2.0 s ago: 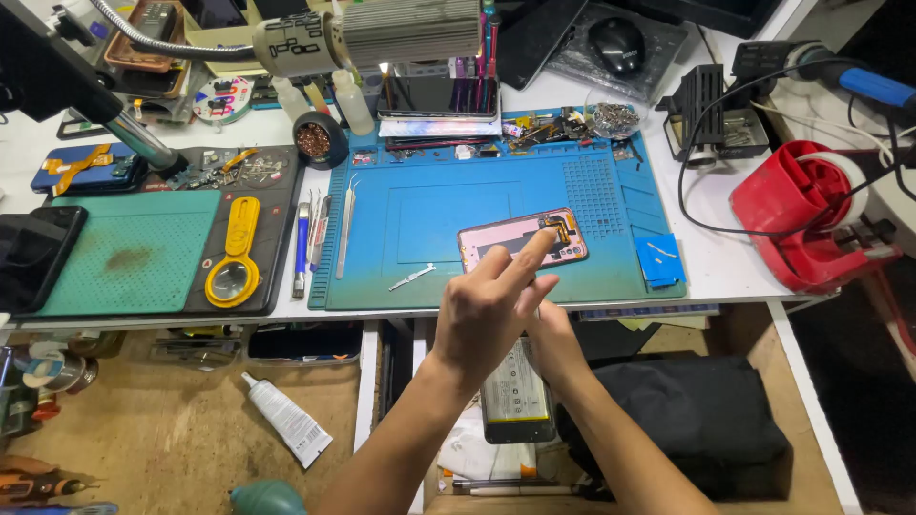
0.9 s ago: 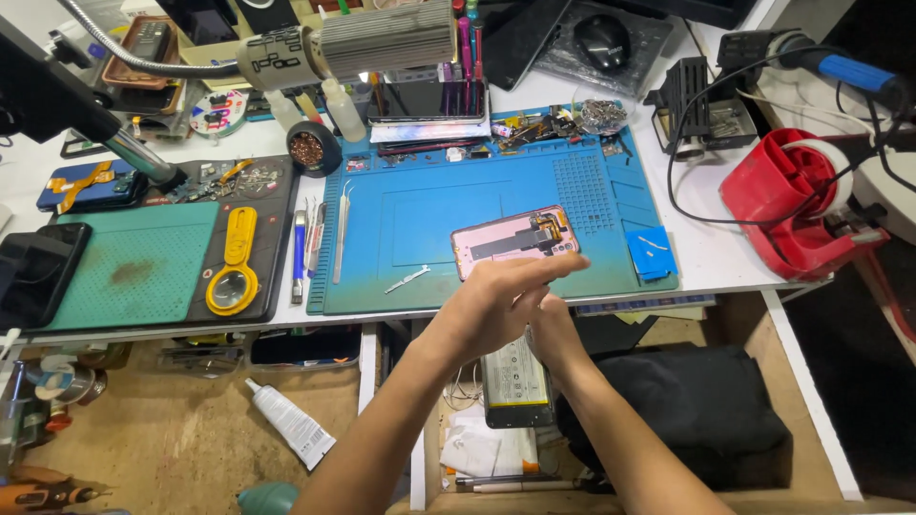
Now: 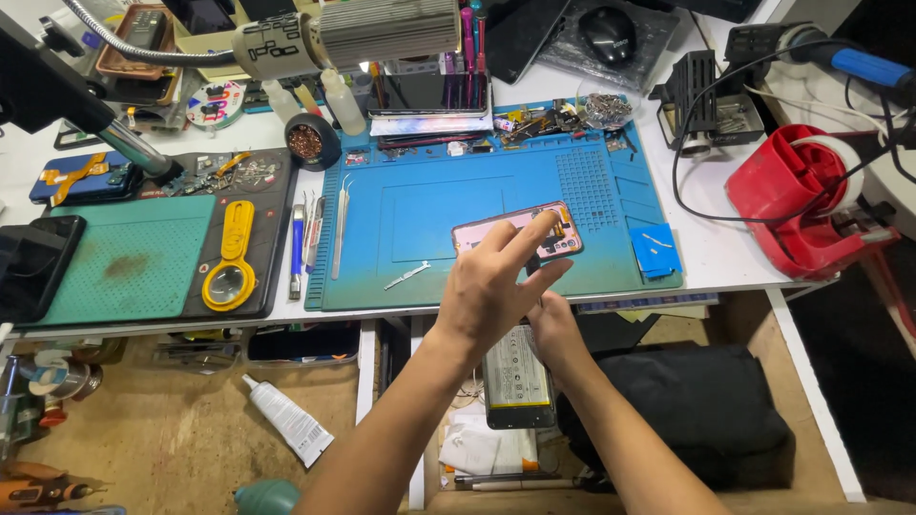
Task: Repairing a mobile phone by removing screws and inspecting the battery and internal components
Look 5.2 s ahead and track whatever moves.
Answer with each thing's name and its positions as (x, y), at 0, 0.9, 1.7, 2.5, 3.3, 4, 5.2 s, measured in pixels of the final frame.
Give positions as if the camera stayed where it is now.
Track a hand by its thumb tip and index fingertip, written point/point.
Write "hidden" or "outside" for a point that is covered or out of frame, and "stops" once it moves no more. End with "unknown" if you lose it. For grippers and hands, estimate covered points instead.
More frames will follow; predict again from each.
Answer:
dark precision screwdriver: hidden (536, 291) (425, 258) (456, 358) (447, 360) stops
left hand: (565, 264)/(560, 215) (550, 266)/(552, 215) (428, 259)/(365, 208) (485, 358)/(472, 379) (476, 359)/(468, 381) (478, 356)/(451, 385) (480, 363)/(479, 360)
right hand: (514, 297)/(508, 319) (519, 299)/(507, 307) (503, 297)/(497, 309) (524, 303)/(494, 304) (525, 311)/(491, 308) (496, 316)/(514, 336) (518, 319)/(507, 310)

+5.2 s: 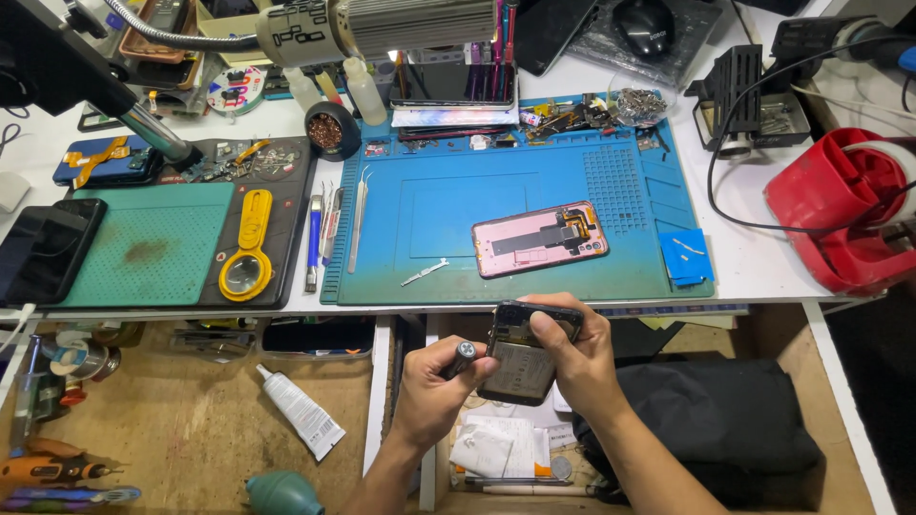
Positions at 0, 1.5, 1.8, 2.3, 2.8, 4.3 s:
dark precision screwdriver: (459, 359) (455, 352) (458, 355) (400, 309) (459, 225) (431, 294)
left hand: (493, 362)/(492, 359) (495, 366)/(486, 377) (500, 367)/(489, 380) (400, 303)/(416, 285) (462, 216)/(439, 188) (418, 284)/(387, 274)
right hand: (535, 319)/(524, 309) (524, 300)/(496, 308) (528, 296)/(510, 311) (522, 302)/(520, 313) (513, 299)/(513, 309) (515, 320)/(505, 310)

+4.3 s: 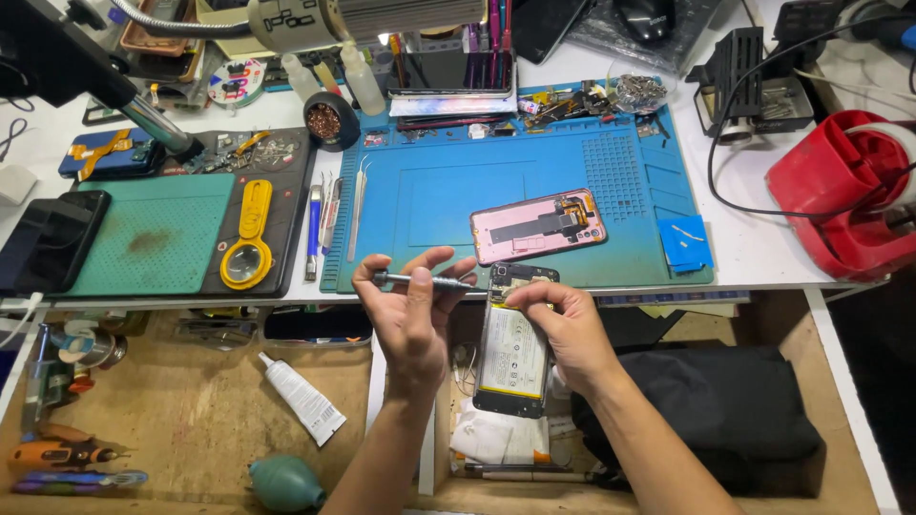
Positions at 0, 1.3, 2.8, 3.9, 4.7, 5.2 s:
opened phone body with exposed battery: (515, 340) (507, 348) (513, 347) (496, 360) (506, 356) (505, 353)
dark precision screwdriver: (429, 282) (434, 298) (452, 294) (444, 301) (494, 266) (505, 267)
left hand: (416, 272)/(386, 262) (435, 291)/(410, 283) (466, 300)/(433, 279) (470, 299)/(442, 280) (504, 271)/(532, 228) (521, 287)/(549, 218)
right hand: (515, 308)/(504, 298) (514, 293)/(508, 310) (519, 291)/(515, 309) (507, 339)/(492, 343) (513, 318)/(538, 249) (506, 312)/(538, 242)

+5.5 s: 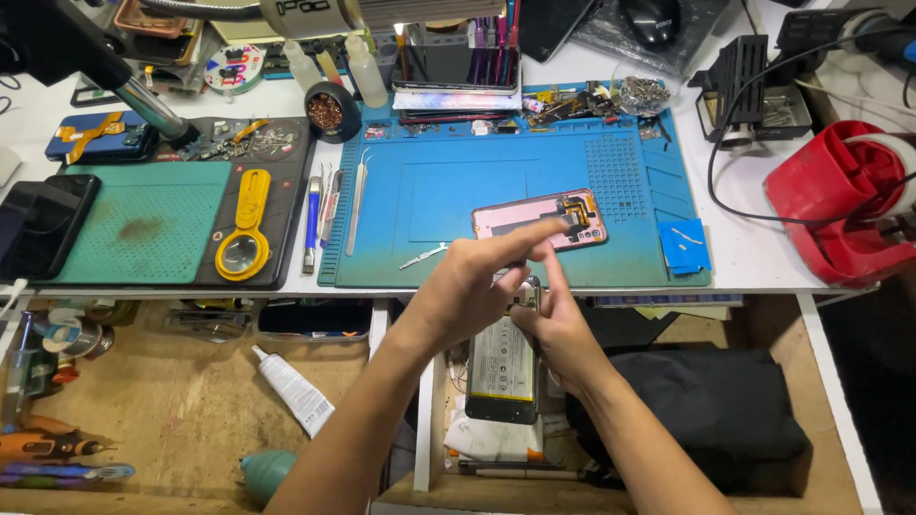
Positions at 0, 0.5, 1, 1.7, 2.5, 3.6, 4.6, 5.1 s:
dark precision screwdriver: (508, 272) (514, 261) hidden hidden (478, 223) (447, 269) (443, 287) (452, 297)
left hand: (527, 273)/(563, 220) (533, 263)/(566, 207) (540, 248)/(552, 200) (532, 243)/(535, 197) (491, 227)/(480, 171) (447, 274)/(411, 232) (445, 292)/(414, 252) (460, 306)/(431, 262)
right hand: (513, 310)/(548, 238) (510, 317)/(548, 239) (514, 319)/(549, 254) (515, 316)/(549, 244) (521, 319)/(555, 242) (521, 314)/(514, 304) (523, 296)/(517, 298) (529, 291)/(516, 307)

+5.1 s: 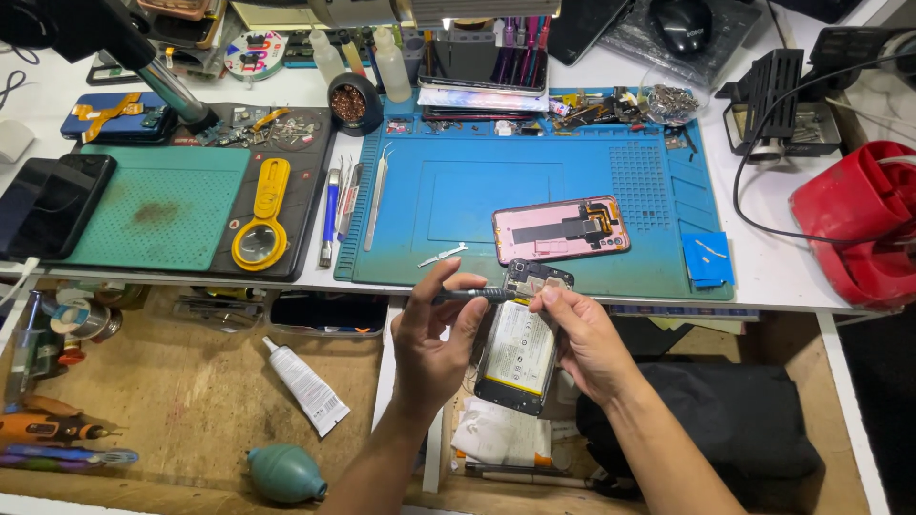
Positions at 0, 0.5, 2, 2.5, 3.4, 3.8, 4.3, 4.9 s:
opened phone body with exposed battery: (522, 339) (522, 342) (514, 352) (513, 357) (513, 357) (514, 361) (513, 356) (515, 345)
dark precision screwdriver: (474, 295) (480, 297) (445, 289) (449, 291) (469, 294) (484, 279) (501, 262) (506, 255)
left hand: (481, 304)/(454, 259) (481, 308)/(458, 261) (449, 299)/(416, 262) (457, 301)/(432, 265) (476, 306)/(463, 266) (490, 305)/(499, 271) (519, 262)/(529, 223) (522, 255)/(528, 219)
right hand: (546, 292)/(531, 307) (542, 297)/(531, 315) (516, 334)/(520, 330) (520, 337)/(523, 337) (517, 340)/(518, 336) (515, 334)/(521, 253) (516, 331)/(546, 244) (522, 318)/(557, 238)

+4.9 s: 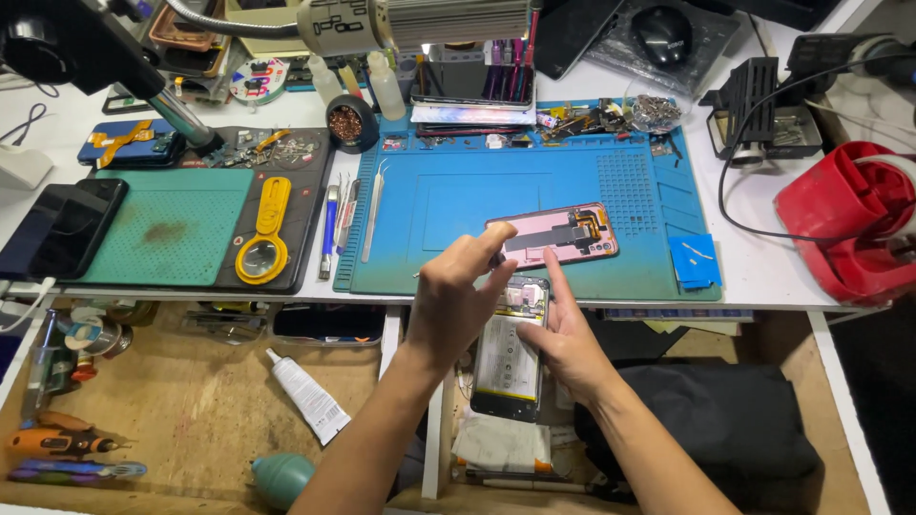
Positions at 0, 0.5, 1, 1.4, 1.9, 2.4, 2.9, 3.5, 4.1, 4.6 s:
opened phone body with exposed battery: (510, 349) (510, 348) (508, 343) (511, 345) (511, 343) (513, 346) (513, 344) (516, 347) (616, 280) (611, 280)
dark precision screwdriver: (495, 262) (498, 258) (500, 254) (502, 251) (501, 263) (506, 255) (507, 259) (503, 253) (500, 239) (461, 234)
left hand: (512, 261)/(515, 226) (524, 261)/(540, 232) (528, 249)/(530, 217) (533, 245)/(513, 207) (514, 267)/(535, 238) (527, 247)/(529, 214) (529, 269)/(525, 221) (519, 258)/(522, 217) (501, 237)/(491, 202) (457, 232)/(435, 204)
right hand: (515, 323)/(547, 244) (518, 321)/(553, 248) (510, 323)/(546, 246) (517, 323)/(551, 249) (521, 318)/(556, 247) (520, 319)/(556, 244) (520, 317)/(558, 242) (526, 319)/(560, 245) (642, 270)/(662, 234) (634, 271)/(645, 244)

